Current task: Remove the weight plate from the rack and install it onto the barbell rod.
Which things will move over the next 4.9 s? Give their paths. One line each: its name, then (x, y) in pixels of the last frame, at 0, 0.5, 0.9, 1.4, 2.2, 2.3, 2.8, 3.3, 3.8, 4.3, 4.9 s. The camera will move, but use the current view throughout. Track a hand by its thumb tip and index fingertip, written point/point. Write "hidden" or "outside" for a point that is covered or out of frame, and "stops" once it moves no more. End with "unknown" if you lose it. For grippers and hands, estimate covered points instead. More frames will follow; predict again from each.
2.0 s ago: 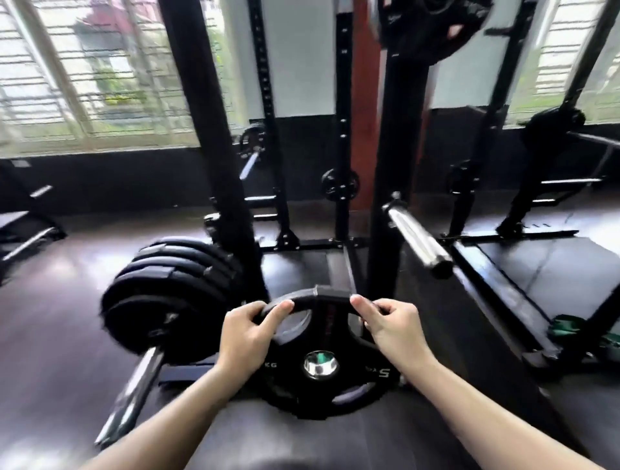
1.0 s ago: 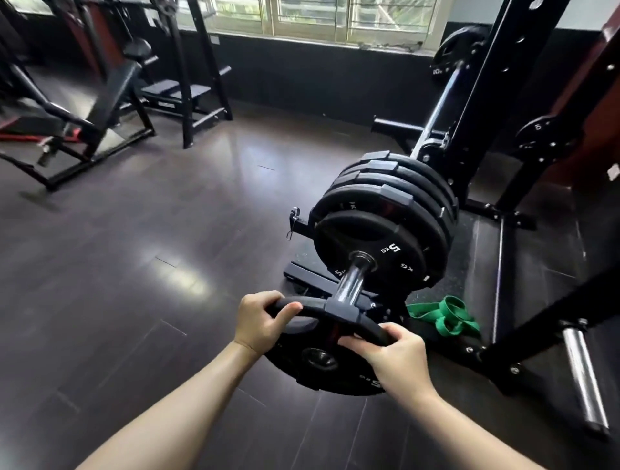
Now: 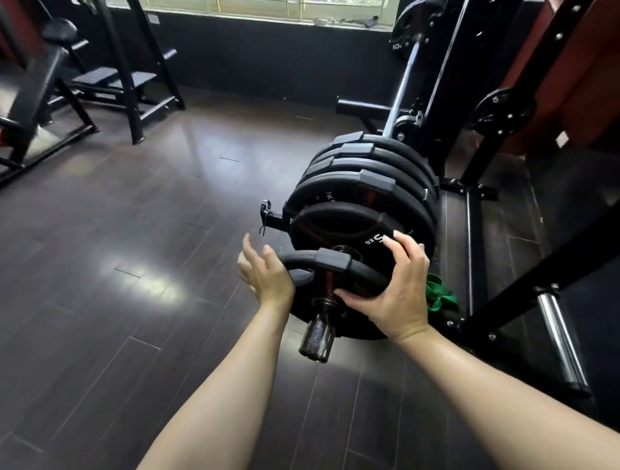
black 5 kg weight plate: (329, 296) (340, 277) (345, 256) (340, 252) stops
black 2.5 kg weight plate: outside outside outside outside outside outside outside hidden outside (399, 220) (309, 348)
left hand: (265, 249)/(251, 237) (300, 228)/(279, 219) (309, 213)/(292, 205) (396, 191)/(384, 168) outside unknown
right hand: (339, 285)/(388, 238) (357, 271)/(415, 231) (363, 254)/(424, 213) (432, 228)/(457, 196) unknown

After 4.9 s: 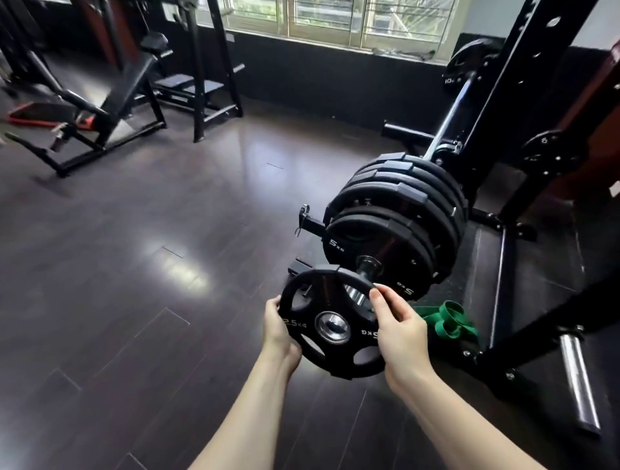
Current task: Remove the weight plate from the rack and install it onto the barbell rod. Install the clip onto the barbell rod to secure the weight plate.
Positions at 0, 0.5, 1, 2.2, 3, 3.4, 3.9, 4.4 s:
black 2.5 kg weight plate: (332, 325) (338, 311) (364, 264) hidden hidden hidden hidden (366, 251)
metal spring clip: (302, 217) (302, 217) (302, 217) (302, 217) (306, 212) (310, 216) (340, 163) (351, 148)
left hand: (289, 295)/(304, 302) (294, 287)/(333, 297) (327, 242)/(352, 258) (293, 177)/(296, 185) (313, 201)/(303, 201) (310, 203)/(305, 207) (353, 145)/(340, 145) (383, 96)/(369, 115)
right hand: (370, 291)/(368, 285) (356, 294)/(371, 273) (390, 251)/(435, 253) (306, 171)/(306, 167) (315, 194)/(314, 192) (312, 204)/(315, 205) (312, 158)/(350, 167) (332, 137)/(351, 129)

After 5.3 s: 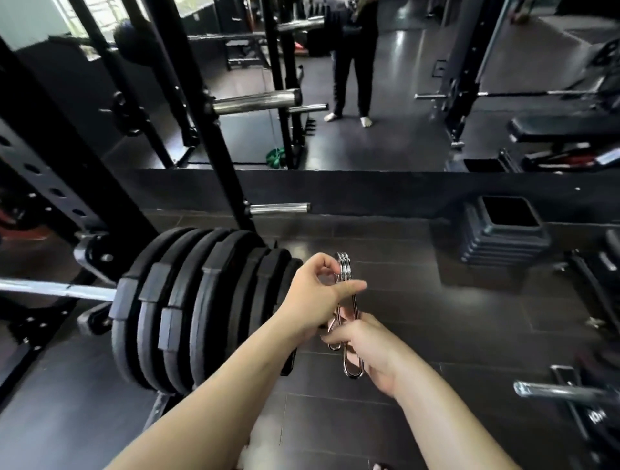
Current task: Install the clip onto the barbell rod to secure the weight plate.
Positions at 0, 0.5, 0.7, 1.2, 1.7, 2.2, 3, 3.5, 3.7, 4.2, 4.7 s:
metal spring clip: (346, 300) (379, 331) (378, 339) (375, 342) (368, 345) (341, 338) (303, 344) (305, 347) (303, 346) (298, 351) (297, 354)
left hand: (368, 286)/(340, 277) (380, 314)/(372, 280) (382, 299)/(384, 300) (383, 305)/(384, 310) (382, 303)/(367, 320) (349, 300)/(335, 314) (313, 331)/(309, 312) (317, 328)/(312, 310) (315, 328)/(312, 310) (303, 334)/(294, 307) (304, 334)/(301, 309)
right hand: (317, 337)/(320, 324) (363, 351)/(368, 356) (370, 366)/(367, 371) (371, 374)/(373, 368) (357, 371)/(360, 370) (332, 364)/(330, 368) (287, 375)/(290, 377) (279, 380)/(286, 376) (276, 386)/(288, 384) (271, 386)/(283, 386) (266, 383)/(279, 387)

